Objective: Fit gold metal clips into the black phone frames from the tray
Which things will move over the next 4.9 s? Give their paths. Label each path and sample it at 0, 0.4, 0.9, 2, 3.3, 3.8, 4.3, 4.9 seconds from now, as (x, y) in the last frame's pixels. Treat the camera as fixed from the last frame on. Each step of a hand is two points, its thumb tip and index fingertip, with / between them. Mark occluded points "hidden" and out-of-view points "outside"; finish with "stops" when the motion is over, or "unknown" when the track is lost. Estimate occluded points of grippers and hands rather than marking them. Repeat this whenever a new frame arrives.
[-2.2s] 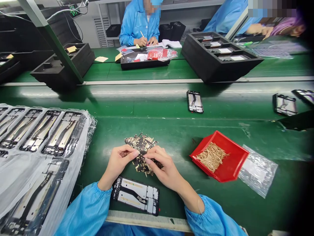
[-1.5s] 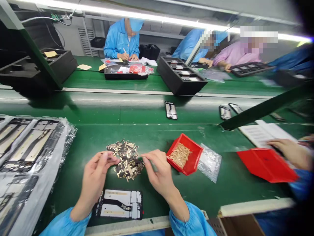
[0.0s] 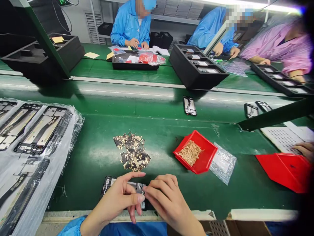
small gold metal clip: (143, 188) (138, 184) (137, 184) (137, 185) (135, 185) (135, 185) (135, 184) hidden
left hand: (147, 198)/(146, 176) (121, 203)/(125, 178) (117, 205)/(124, 177) (117, 206)/(124, 177) (122, 202)/(127, 180) (121, 201)/(127, 181) (121, 201)/(127, 181) (121, 203)/(125, 184)
right hand: (149, 192)/(144, 191) (142, 183)/(142, 188) (140, 183)/(141, 188) (140, 184)/(140, 189) (139, 184)/(139, 189) (139, 185)/(139, 189) (138, 184)/(138, 190) (138, 186)/(139, 173)

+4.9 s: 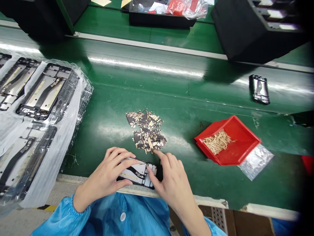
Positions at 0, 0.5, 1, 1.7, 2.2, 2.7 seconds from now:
black phone frame: (139, 174) (140, 177) (143, 178) (141, 173) (138, 178) (137, 180)
left hand: (131, 178)/(137, 163) (132, 182)/(136, 174) (137, 186)/(142, 159) (132, 169)/(131, 180) (124, 172)/(122, 191) (129, 169)/(124, 160)
right hand: (150, 166)/(152, 154) (153, 168)/(152, 169) (157, 164)/(152, 167) (158, 174)/(153, 177) (155, 178)/(153, 181) (150, 173)/(143, 168)

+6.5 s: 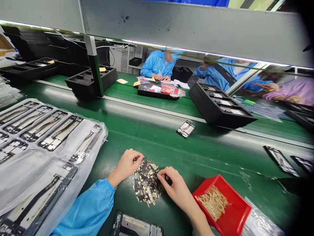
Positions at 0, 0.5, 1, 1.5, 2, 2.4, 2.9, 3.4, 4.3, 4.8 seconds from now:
small gold metal clip: hidden hidden hidden (153, 172) (152, 171) (153, 170) (156, 171) (232, 205) (230, 213) (155, 228)
left hand: (142, 157)/(144, 160) (142, 157)/(144, 160) (142, 156)/(144, 159) (153, 166)/(153, 174) (149, 168)/(150, 175) (150, 169)/(155, 168) (154, 171)/(159, 169) (154, 167)/(152, 165) outside/(169, 225) outside/(154, 210)
right hand: (157, 175)/(158, 180) (150, 177)/(150, 182) (150, 178)/(149, 182) (156, 174)/(155, 176) (155, 175)/(152, 174) (156, 174)/(153, 176) (156, 173)/(154, 176) (244, 223)/(237, 213) (231, 226)/(223, 214) (162, 228)/(158, 231)

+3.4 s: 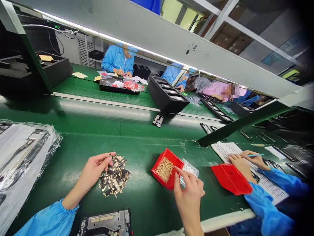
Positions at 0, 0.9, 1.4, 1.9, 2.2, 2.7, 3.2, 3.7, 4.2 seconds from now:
black phone frame: (105, 226) (105, 226) (105, 226) (106, 233) (105, 232) (113, 234) (116, 230) (110, 224) (111, 217)
small gold metal clip: (173, 167) (171, 172) (121, 212) (118, 214) (117, 214) hidden hidden hidden hidden
left hand: (115, 158)/(116, 157) (136, 211)/(134, 203) (121, 228)/(120, 197) outside/(107, 211) outside/(109, 213) outside/(111, 217) outside/(115, 204) (105, 214)/(109, 201) (97, 217)/(102, 222)
right hand: (178, 175)/(175, 171) (172, 181)/(168, 175) (127, 209)/(123, 214) (123, 211)/(121, 218) (122, 213)/(119, 214) (125, 214)/(124, 216) (128, 210)/(124, 208) (128, 210)/(123, 215) (125, 211)/(126, 212)

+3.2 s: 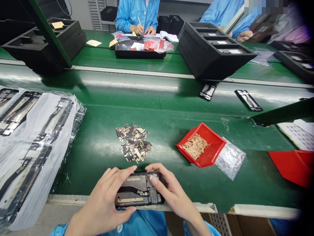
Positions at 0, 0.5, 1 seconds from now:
black phone frame: (139, 189) (133, 183) (133, 178)
left hand: (126, 200)/(136, 169) (128, 175)/(130, 166) (121, 176)/(125, 181)
right hand: (150, 176)/(146, 174) (150, 177)/(145, 180) (147, 177)/(148, 178)

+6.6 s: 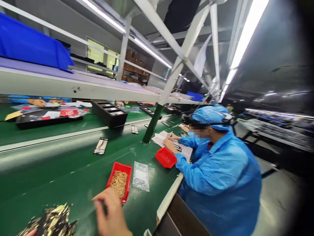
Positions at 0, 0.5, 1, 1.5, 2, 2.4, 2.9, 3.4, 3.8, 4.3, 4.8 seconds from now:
small gold metal clip: hidden outside (101, 203) outside (83, 235) outside outside stops
right hand: (94, 201)/(93, 202) outside (106, 206)/(100, 207) outside (89, 230)/(84, 235) outside outside outside outside outside outside

